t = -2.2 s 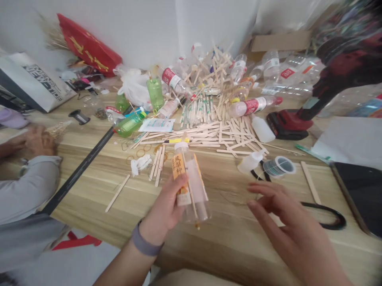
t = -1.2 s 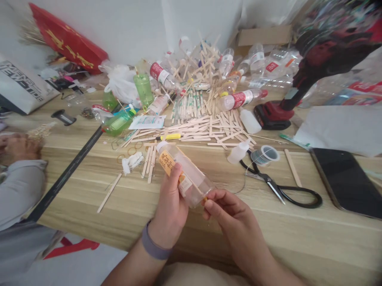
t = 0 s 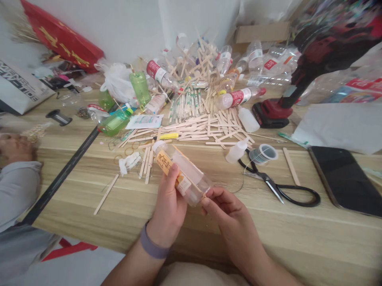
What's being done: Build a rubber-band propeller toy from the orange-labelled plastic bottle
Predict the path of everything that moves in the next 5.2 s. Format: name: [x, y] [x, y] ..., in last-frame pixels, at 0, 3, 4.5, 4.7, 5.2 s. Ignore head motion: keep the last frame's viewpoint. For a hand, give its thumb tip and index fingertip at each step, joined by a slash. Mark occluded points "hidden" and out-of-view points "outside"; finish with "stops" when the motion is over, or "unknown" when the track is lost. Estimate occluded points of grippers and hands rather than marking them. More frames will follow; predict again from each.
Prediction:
orange-labelled plastic bottle with stick propeller: [180, 173] [175, 180] [181, 229] [177, 230] [177, 237]
yellow rubber band: [204, 198] hidden [235, 221] hidden hidden
left hand: [176, 162]/[179, 163] [193, 158]/[198, 136] [245, 204]/[227, 219] [239, 206]/[241, 228] [243, 218]/[245, 238]
right hand: [202, 198]/[205, 201] [218, 213]/[221, 228] [247, 199]/[239, 205] [243, 205]/[230, 214] [248, 214]/[244, 222]

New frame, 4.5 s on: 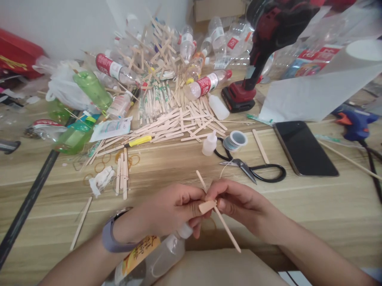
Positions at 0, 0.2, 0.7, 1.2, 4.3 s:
orange-labelled plastic bottle with stick propeller: [149, 258] [148, 258] [149, 264] [138, 267] [236, 249]
left hand: [216, 205]/[201, 226] [212, 206]/[217, 228] [216, 219]/[222, 236] [219, 251]/[211, 238] [197, 216]/[191, 221]
right hand: [217, 201]/[210, 208] [214, 208]/[203, 220] [219, 217]/[217, 224] [231, 207]/[225, 215] [211, 211]/[210, 218]

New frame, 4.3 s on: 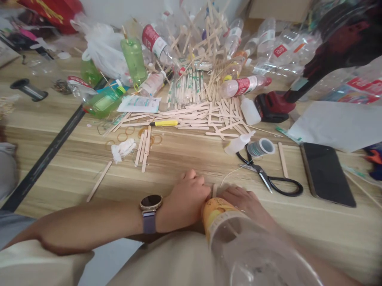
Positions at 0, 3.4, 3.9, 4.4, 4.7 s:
orange-labelled plastic bottle with stick propeller: [245, 242] [263, 239] [254, 252] [223, 242] [177, 228]
left hand: [211, 205]/[203, 208] [203, 206]/[201, 217] [200, 208]/[200, 212] [201, 188]/[197, 191] [211, 218]/[211, 182]

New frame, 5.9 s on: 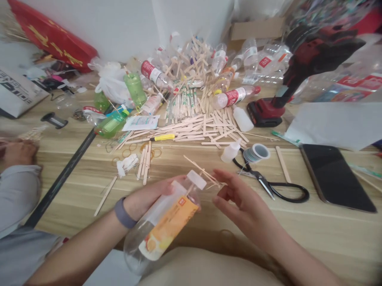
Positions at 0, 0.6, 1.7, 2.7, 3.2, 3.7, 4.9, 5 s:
orange-labelled plastic bottle with stick propeller: [164, 222] [163, 207] [164, 232] [164, 222] [185, 201] [184, 204] [185, 209] [182, 216]
thin strand of line: hidden [210, 183] [215, 193] [224, 225] [227, 224] [228, 223] [226, 226] [227, 226]
left hand: [178, 188]/[200, 189] [171, 168]/[192, 181] [188, 201]/[196, 196] [172, 176]/[201, 196] [192, 163]/[216, 185] [192, 165]/[216, 186] [189, 168]/[211, 184] [191, 175]/[207, 188]
right hand: [216, 195]/[212, 171] [221, 183]/[218, 185] [234, 203]/[222, 206] [213, 189]/[202, 157] [217, 164]/[214, 162] [220, 162]/[216, 159] [220, 166]/[215, 164] [216, 175]/[210, 172]

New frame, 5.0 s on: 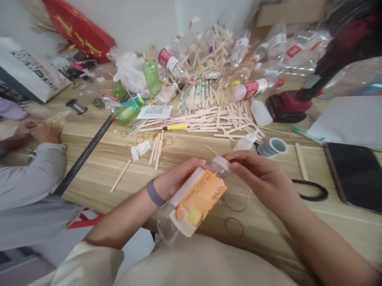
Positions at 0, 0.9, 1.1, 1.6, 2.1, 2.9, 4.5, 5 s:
orange-labelled plastic bottle with stick propeller: [194, 199] [173, 199] [179, 193] [174, 169] [189, 160] [168, 160] stops
thin strand of line: [240, 209] [209, 178] [227, 192] [229, 193] [217, 187] [223, 181] [239, 183] [234, 181]
left hand: [205, 161]/[220, 176] [197, 146]/[206, 159] [193, 145]/[196, 157] [186, 133]/[189, 142] [196, 201]/[201, 186] [196, 181]/[204, 183] [239, 178]/[234, 188] [231, 178]/[229, 187]
right hand: [231, 163]/[225, 160] [219, 178]/[211, 183] [228, 181]/[225, 192] [231, 183]/[232, 194] [228, 186]/[226, 195] [248, 185]/[243, 191] unknown

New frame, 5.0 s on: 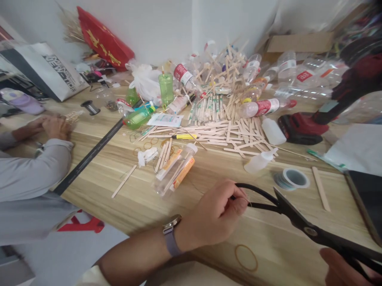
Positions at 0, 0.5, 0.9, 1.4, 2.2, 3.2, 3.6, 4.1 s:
black-handled scissors: hidden [312, 208] [320, 196] [312, 215] [299, 248] [330, 234] stops
small blue-grey spool: [291, 180] [291, 180] [291, 180] [291, 180] [291, 180] [291, 180] [291, 180] [307, 168]
thin strand of line: [249, 203] [259, 217] [256, 210] [251, 200] [252, 209] [247, 204] [247, 204] [251, 207]
left hand: [247, 199]/[243, 208] [249, 208]/[246, 218] [251, 210]/[249, 217] [244, 201]/[243, 207] [249, 210]/[250, 217] [239, 196]/[240, 207] [240, 196]/[240, 207] [241, 198]/[241, 210]

